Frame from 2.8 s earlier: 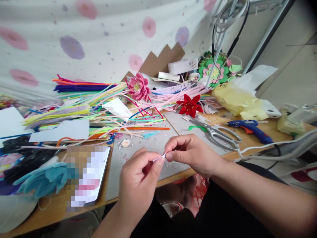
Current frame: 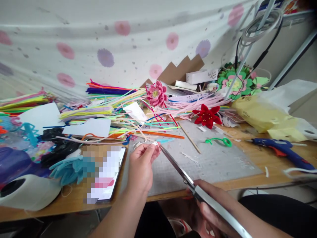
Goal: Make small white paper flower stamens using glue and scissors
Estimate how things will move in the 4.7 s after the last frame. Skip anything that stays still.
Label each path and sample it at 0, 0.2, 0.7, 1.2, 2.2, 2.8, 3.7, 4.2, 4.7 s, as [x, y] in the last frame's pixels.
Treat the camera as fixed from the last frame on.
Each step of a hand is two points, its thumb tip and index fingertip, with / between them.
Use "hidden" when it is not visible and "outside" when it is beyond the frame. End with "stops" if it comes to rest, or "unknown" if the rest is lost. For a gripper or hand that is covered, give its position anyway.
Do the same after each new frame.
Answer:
small white paper strip: [155, 143] [155, 144] [155, 146] [155, 147] [154, 147] [153, 148] [141, 146] [182, 157] [152, 144]
large silver scissors: [198, 192] [194, 189] [190, 186] [191, 187] [187, 185] [188, 186] [212, 170] [231, 164] [245, 158]
left hand: [157, 143]/[156, 148] [156, 144]/[156, 149] [157, 146]/[157, 153] [157, 147]/[158, 154] [155, 147]/[156, 152] [154, 148]/[153, 154] [138, 145]/[132, 149] [180, 156]/[182, 162] [156, 145]/[152, 149]
right hand: [196, 204]/[186, 201] [192, 198]/[190, 205] [185, 197]/[190, 206] [186, 198]/[185, 200] [180, 195]/[178, 193] [184, 195]/[179, 197] [206, 167]/[203, 177] [221, 159]/[222, 174] [235, 154]/[234, 173]

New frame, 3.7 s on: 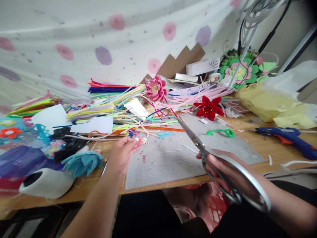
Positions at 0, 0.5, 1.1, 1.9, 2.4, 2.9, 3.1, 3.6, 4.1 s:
small white paper strip: [143, 140] [182, 148] [153, 137] [140, 132] [139, 129] [133, 128] [130, 127] [123, 125] [84, 144]
large silver scissors: [211, 159] [226, 152] [237, 146] [252, 132] [251, 136] [262, 137] [251, 137] [248, 139] [248, 139]
left hand: [139, 139]/[134, 143] [181, 148]/[182, 153] [157, 138]/[154, 143] [144, 133]/[142, 137] [141, 129]/[139, 132] [130, 127]/[127, 131] [126, 127]/[125, 131] [126, 125]/[124, 130] [88, 145]/[88, 150]
right hand: [205, 156]/[203, 167] [219, 148]/[220, 163] [232, 143]/[232, 161] [239, 131]/[242, 130] [239, 133]/[242, 131] [256, 137]/[260, 138] [250, 139]/[254, 138] [141, 147]/[129, 125] [146, 137]/[139, 130]

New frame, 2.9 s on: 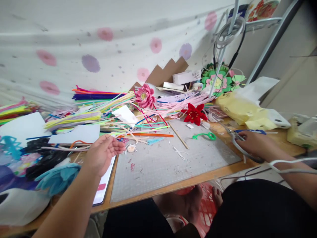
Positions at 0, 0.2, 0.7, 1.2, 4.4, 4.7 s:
small white paper strip: [120, 137] [117, 136] [109, 135] [63, 158] [164, 136] [167, 138]
large silver scissors: [237, 139] [229, 139] [227, 141] stops
left hand: [116, 136]/[114, 140] [112, 136]/[111, 141] [112, 134]/[111, 139] [68, 159]/[69, 164] [166, 136]/[165, 141] [169, 139]/[168, 144]
right hand: [232, 139]/[236, 140] [228, 142]/[232, 140] [128, 156]/[116, 134] [134, 145]/[127, 139] [180, 146]/[178, 150] [187, 149]/[183, 150]

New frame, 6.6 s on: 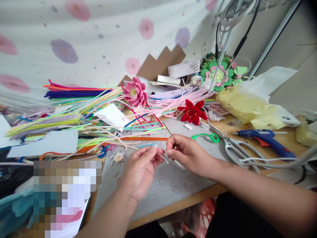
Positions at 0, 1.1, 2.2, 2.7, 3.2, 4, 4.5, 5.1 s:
small white paper strip: [157, 147] [162, 153] [155, 146] [156, 147] [155, 146] [155, 146] [159, 148] [160, 148]
left hand: [158, 147]/[158, 150] [163, 152]/[165, 156] [158, 147]/[158, 150] [159, 148]/[159, 149] [157, 147]/[157, 148] [156, 147]/[157, 149] [161, 149]/[161, 152] [162, 150]/[161, 152]
right hand: [166, 153]/[169, 155] [165, 157]/[169, 156] [168, 151]/[168, 154] [164, 153]/[163, 157] [163, 152]/[162, 157] [169, 155]/[170, 154] [181, 162]/[183, 165] [188, 171]/[191, 166]

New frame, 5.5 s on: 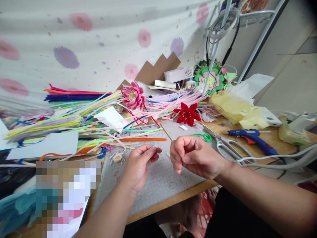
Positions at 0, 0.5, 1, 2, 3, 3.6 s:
small white paper strip: [157, 146] [157, 147] [163, 154] [161, 149] [153, 148] [155, 148]
blue hot glue gun: [252, 138] [252, 138] [252, 138] hidden [198, 151] [199, 152]
left hand: [158, 146]/[158, 149] [159, 147]/[159, 150] [164, 153]/[164, 159] [160, 151]/[163, 155] [152, 151]/[156, 155] [154, 151]/[158, 154]
right hand: [181, 161]/[184, 158] [178, 187]/[183, 180] [164, 154]/[166, 155] unknown

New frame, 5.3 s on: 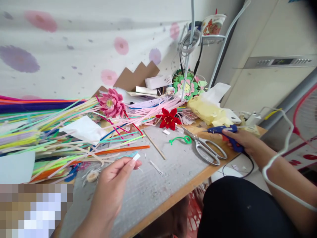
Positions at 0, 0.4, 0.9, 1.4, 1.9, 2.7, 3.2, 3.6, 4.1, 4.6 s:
small white paper strip: [136, 157] [134, 157] [130, 154] [133, 157] [129, 158] [137, 167] [141, 171] stops
left hand: [133, 161]/[136, 163] [134, 159]/[137, 160] [130, 158]/[135, 157] [132, 159]/[138, 162] [129, 159]/[133, 164] [136, 168]/[139, 178] [139, 171]/[142, 181] stops

